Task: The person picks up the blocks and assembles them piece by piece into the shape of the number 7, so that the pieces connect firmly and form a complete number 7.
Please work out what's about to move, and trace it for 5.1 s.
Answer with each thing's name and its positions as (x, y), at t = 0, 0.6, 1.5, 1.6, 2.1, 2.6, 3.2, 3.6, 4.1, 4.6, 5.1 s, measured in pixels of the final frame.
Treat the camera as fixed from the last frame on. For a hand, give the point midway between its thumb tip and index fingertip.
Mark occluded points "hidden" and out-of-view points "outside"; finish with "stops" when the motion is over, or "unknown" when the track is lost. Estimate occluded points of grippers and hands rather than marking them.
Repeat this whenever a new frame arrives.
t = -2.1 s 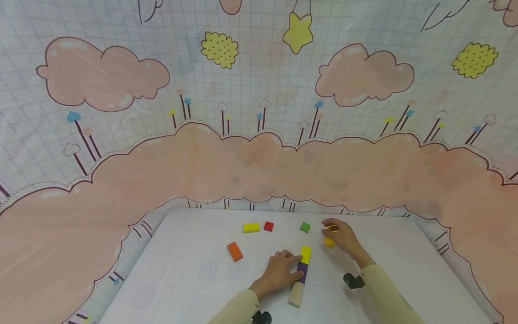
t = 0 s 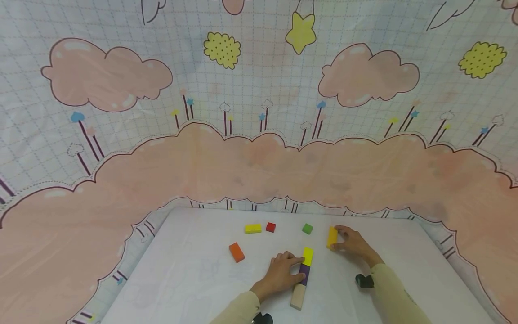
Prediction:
amber-yellow rectangular block: (332, 238) (332, 237) (332, 238) (332, 237) (327, 237) (323, 238) (317, 237) (315, 237) stops
right hand: (327, 237) (327, 239) (326, 239) (326, 238) (322, 237) (317, 238) (312, 238) stops

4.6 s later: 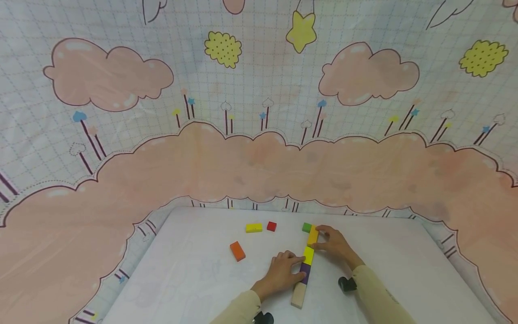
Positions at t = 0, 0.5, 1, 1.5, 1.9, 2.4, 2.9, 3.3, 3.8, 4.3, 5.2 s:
left hand: (300, 267) (300, 267) (300, 266) (300, 266) (301, 267) (301, 268) (301, 267) (300, 258) (302, 249) stops

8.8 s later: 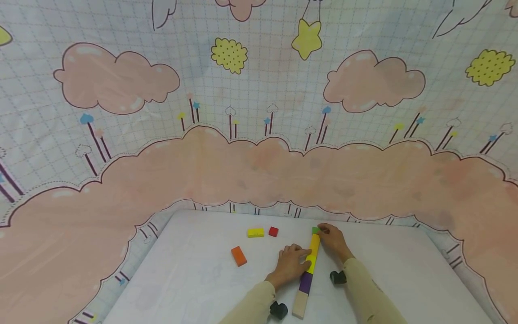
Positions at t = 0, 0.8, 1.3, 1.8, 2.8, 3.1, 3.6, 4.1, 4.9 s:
left hand: (306, 257) (306, 257) (306, 257) (306, 256) (303, 257) (298, 257) (284, 250) (261, 242) (234, 242)

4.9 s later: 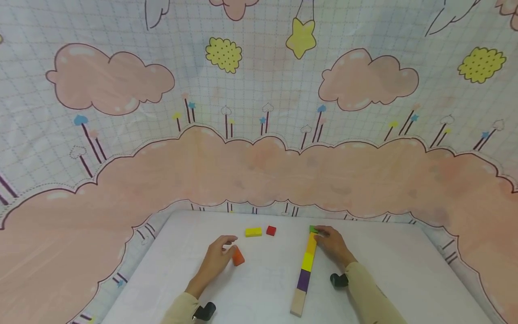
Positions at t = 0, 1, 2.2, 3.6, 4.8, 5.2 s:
orange rectangular block: (237, 257) (237, 255) (238, 257) (238, 261) (240, 256) (244, 249)
left hand: (232, 242) (229, 251) (230, 255) (231, 260) (232, 256) (237, 250)

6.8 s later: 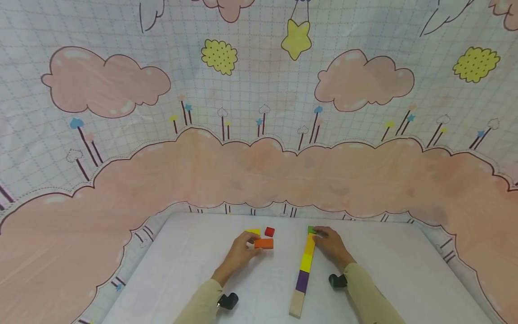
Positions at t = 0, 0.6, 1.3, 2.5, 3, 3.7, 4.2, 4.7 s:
orange rectangular block: (264, 244) (271, 242) (277, 241) (284, 240) (288, 239) (292, 238) stops
left hand: (256, 244) (263, 242) (269, 241) (277, 241) (281, 241) (284, 238) stops

